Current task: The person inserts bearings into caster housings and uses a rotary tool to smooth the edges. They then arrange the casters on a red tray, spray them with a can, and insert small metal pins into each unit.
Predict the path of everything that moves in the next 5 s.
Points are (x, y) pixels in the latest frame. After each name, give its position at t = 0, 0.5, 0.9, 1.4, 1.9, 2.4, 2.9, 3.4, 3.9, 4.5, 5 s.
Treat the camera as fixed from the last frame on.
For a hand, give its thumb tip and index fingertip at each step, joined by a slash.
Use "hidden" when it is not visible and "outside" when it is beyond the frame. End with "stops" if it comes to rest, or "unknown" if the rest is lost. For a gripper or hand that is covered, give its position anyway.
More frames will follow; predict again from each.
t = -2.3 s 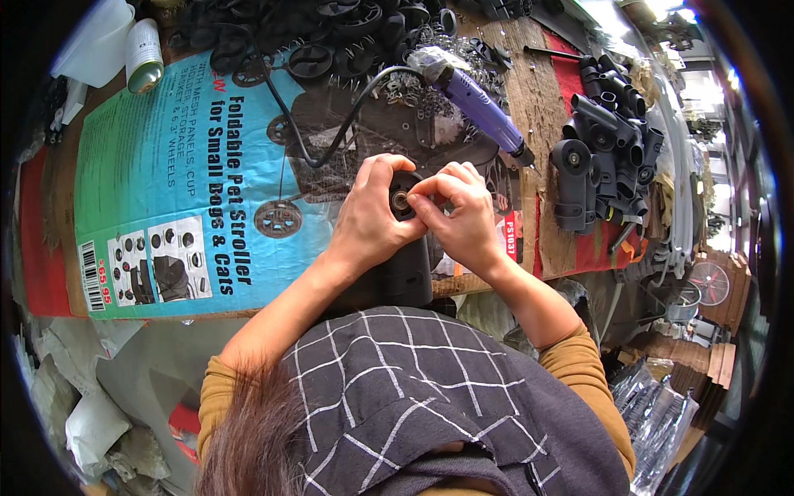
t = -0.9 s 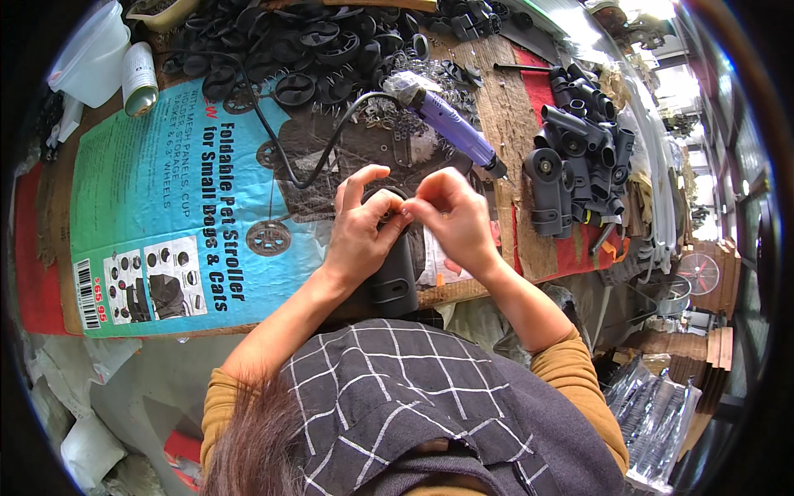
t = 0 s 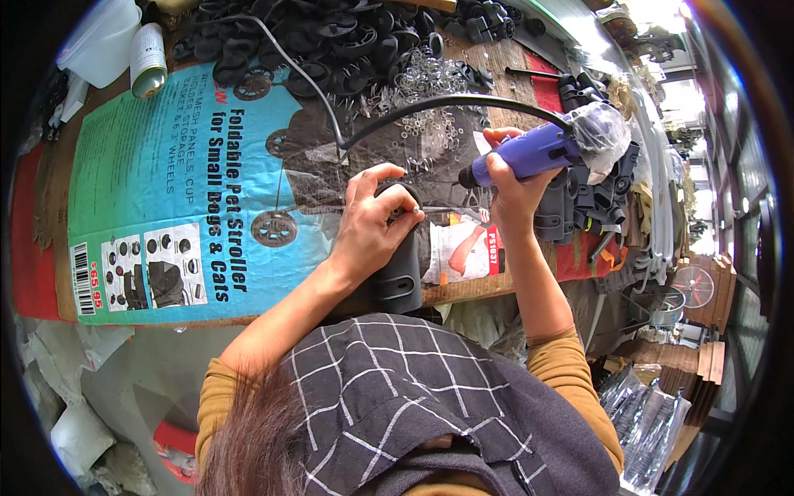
assembled grey plastic caster housing: (398, 258) (398, 260) (399, 264) (399, 261) (402, 260) (358, 251) (403, 216) (595, 154) hidden hidden hidden
purple electric screwdriver: (540, 149) (568, 196) (561, 209) (541, 223) (531, 212) (482, 89) (470, 134) stops
left hand: (417, 217)/(409, 209) (416, 217)/(409, 208) (418, 219)/(408, 207) (406, 218)/(406, 193) (403, 213)/(407, 180) (358, 172)/(370, 168) (367, 143)/(381, 135) (410, 159)/(418, 144) (324, 231)/(315, 214) (146, 330)/(137, 327) (93, 422)/(89, 420)
right hand: (495, 147)/(548, 125) (589, 198)/(532, 169) (547, 223)/(513, 167) (497, 235)/(480, 179) (476, 234)/(460, 156) (468, 117)/(492, 101) (431, 228)/(432, 180) (580, 175)/(599, 165) (501, 197)/(532, 142) unknown

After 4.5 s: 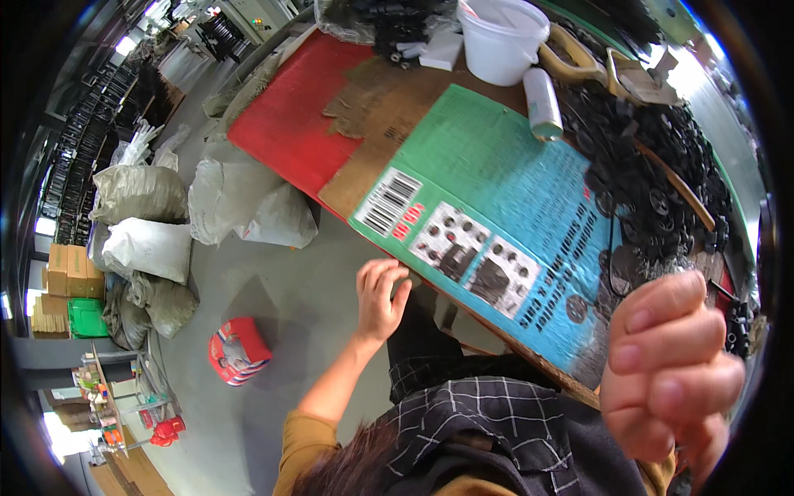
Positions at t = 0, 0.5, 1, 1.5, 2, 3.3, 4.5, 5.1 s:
large clear plastic bag of parts: (385, 19) (385, 19) (385, 19) outside outside (383, 7) stops
left hand: (409, 284)/(404, 275) (264, 289)/(258, 283) (236, 148)/(233, 139) (332, 28)/outside outside (379, 2)/(376, 2) (288, 112)/(285, 100) (289, 93)/(287, 80)

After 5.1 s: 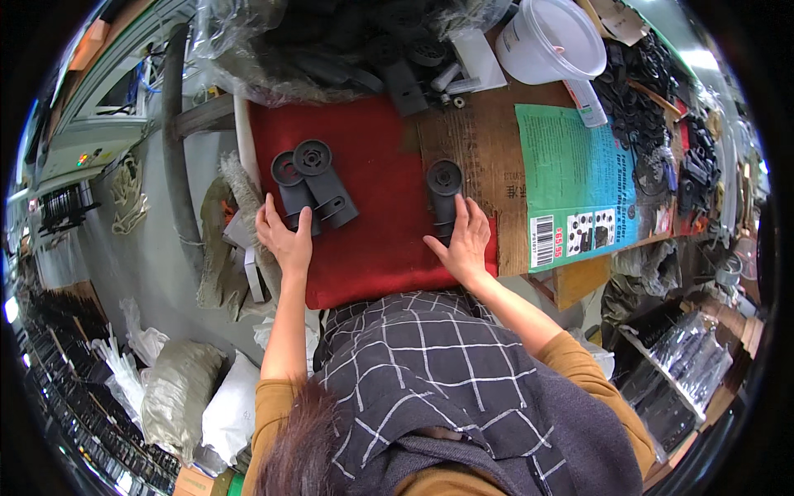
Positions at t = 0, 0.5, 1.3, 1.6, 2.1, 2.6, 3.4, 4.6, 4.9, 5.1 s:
grey plastic caster housing: (293, 192) (297, 164) (297, 164) (297, 164) (297, 164) (297, 164) (273, 166) (287, 170) stops
grey plastic caster housing: (324, 184) (324, 184) (324, 184) (324, 184) (324, 184) (324, 184) (291, 164) (329, 182) (326, 177) (321, 178)
grey plastic caster housing: (444, 196) (357, 161) (357, 161) (356, 164) (366, 154) stops
grey plastic caster housing: (399, 81) (399, 81) (412, 156) (420, 155) (420, 155) (411, 158) (411, 168) (415, 177) (409, 157) (397, 160)
grey plastic caster housing: hidden hidden hidden (345, 88) (468, 169) stops
left hand: (309, 208)/(279, 194) (348, 229)/(326, 186) (312, 104)/(324, 76) (316, 110)/(317, 75) (337, 224)/(313, 171) (329, 236)/(309, 182) (305, 199)/(271, 170) (318, 162)/(301, 133) (343, 235)/(339, 185) (331, 236)/(334, 187)
right hand: (427, 232)/(452, 193) (379, 144)/(397, 108) (404, 170)/(404, 153) (352, 132)/(349, 126) (460, 169)/(467, 159) (390, 223)/(393, 182) (320, 189)/(302, 149) (420, 228)/(428, 181) (404, 205)/(420, 162) (397, 212)/(416, 169)

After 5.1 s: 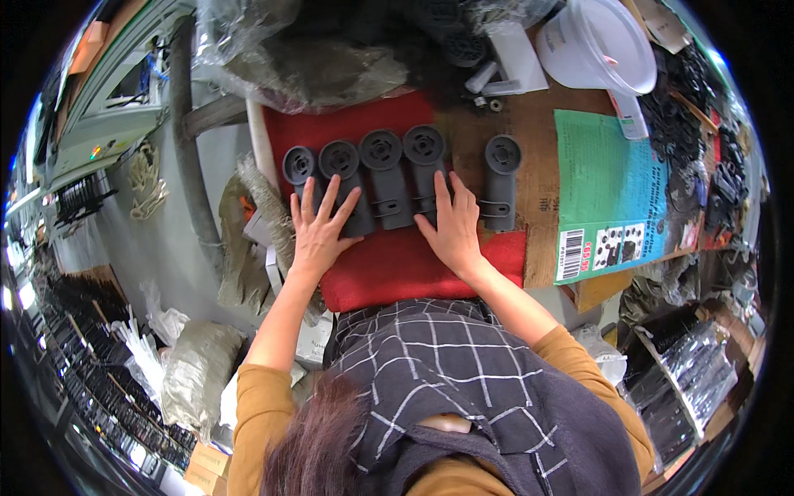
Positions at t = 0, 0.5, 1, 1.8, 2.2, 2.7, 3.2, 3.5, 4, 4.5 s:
grey plastic caster housing: (500, 181) (423, 222) (472, 165) stops
grey plastic caster housing: hidden hidden hidden (420, 34) (496, 124) (507, 166) stops
grey plastic caster housing: hidden hidden hidden hidden (436, 25) (488, 71) (543, 151) (542, 156) stops
grey plastic caster housing: hidden hidden hidden hidden hidden outside outside (523, 118) (569, 162) (569, 162)
left hand: (355, 240)/(358, 192) (412, 227)/(385, 184) (392, 223)/(381, 196) (397, 66)/(386, 60) (433, 81)/(436, 55) (467, 100)/(466, 62) outside (471, 143)/(469, 81) (359, 48)/(337, 23) outside
right hand: (424, 218)/(446, 175) (424, 273)/(452, 205) (450, 204)/(491, 163) (425, 67)/(429, 34) (494, 154)/(516, 111) (475, 154)/(519, 102) (516, 179)/(551, 150) (542, 136)/(539, 125) (494, 66)/(507, 37) outside

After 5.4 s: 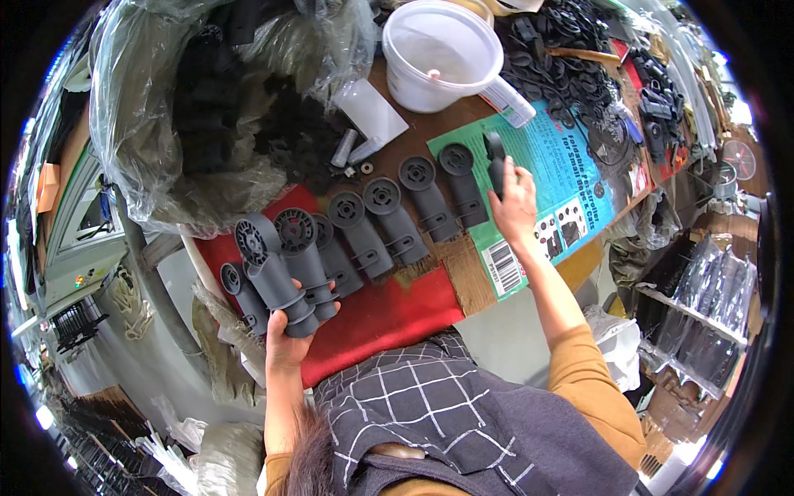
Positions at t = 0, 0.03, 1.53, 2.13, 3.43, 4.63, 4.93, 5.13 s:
large clear plastic bag of parts: (230, 105) (230, 105) (230, 105) (181, 67) (264, 121) stops
grey plastic caster housing: (496, 164) (491, 164) (488, 178) stops
grey plastic caster housing: (273, 273) (277, 273) (305, 357) (297, 356) stops
grey plastic caster housing: (306, 260) (311, 261) (323, 343) stops
grey plastic caster housing: hidden hidden hidden hidden hidden (382, 313) (364, 325) (372, 311)
left hand: (271, 312)/(295, 279) (277, 313)/(300, 281) (284, 336)/(239, 328) (80, 168)/(96, 146) (186, 106)/(203, 107) (336, 333)/(310, 315) (340, 342)/(317, 321) (342, 341)/(317, 322)
right hand: (488, 195)/(507, 160) (484, 194)/(502, 159) (328, 295)/(330, 257) outside (180, 89)/(213, 61) (379, 315)/(377, 312) (382, 329)/(363, 320) (388, 323)/(369, 330)

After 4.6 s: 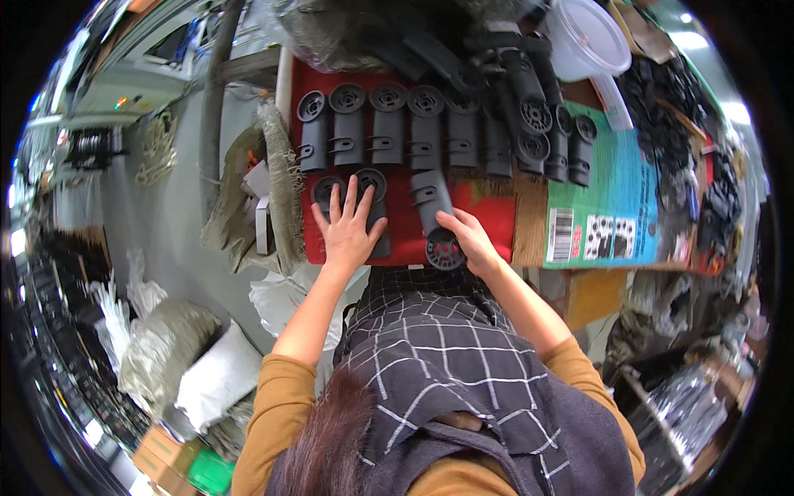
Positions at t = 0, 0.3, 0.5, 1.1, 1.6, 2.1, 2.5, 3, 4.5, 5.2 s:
grey plastic caster housing: (437, 217) (412, 221) (425, 214) (400, 210) (398, 212) (398, 212) (398, 212) (398, 212) (398, 212) hidden
grey plastic caster housing: hidden hidden hidden (518, 79) (451, 206) (462, 222) (462, 222) (462, 222) (462, 222) hidden
grey plastic caster housing: hidden hidden hidden hidden hidden (484, 223) (497, 225) (472, 215) (437, 322) hidden
grey plastic caster housing: (521, 130) (521, 130) (521, 130) (521, 130) (521, 130) (521, 130) (519, 108) (544, 233) (396, 396) (433, 445)
left hand: (380, 215)/(365, 184) (375, 231)/(365, 197) (378, 230)/(366, 197) (430, 260)/(420, 198) (453, 236)/(425, 220) (433, 256)/(421, 228) (484, 203)/(484, 185) (476, 263)/(485, 242) (404, 402)/(407, 395) (448, 440)/(451, 436)
right hand: (439, 211)/(433, 213) (429, 233)/(419, 211) (434, 234)/(414, 229) (513, 116)/(539, 98) (502, 65)/(503, 35) (483, 240)/(485, 226) (509, 132)/(532, 108) (523, 257)/(513, 236) (443, 377)/(420, 369) (393, 386)/(385, 384)

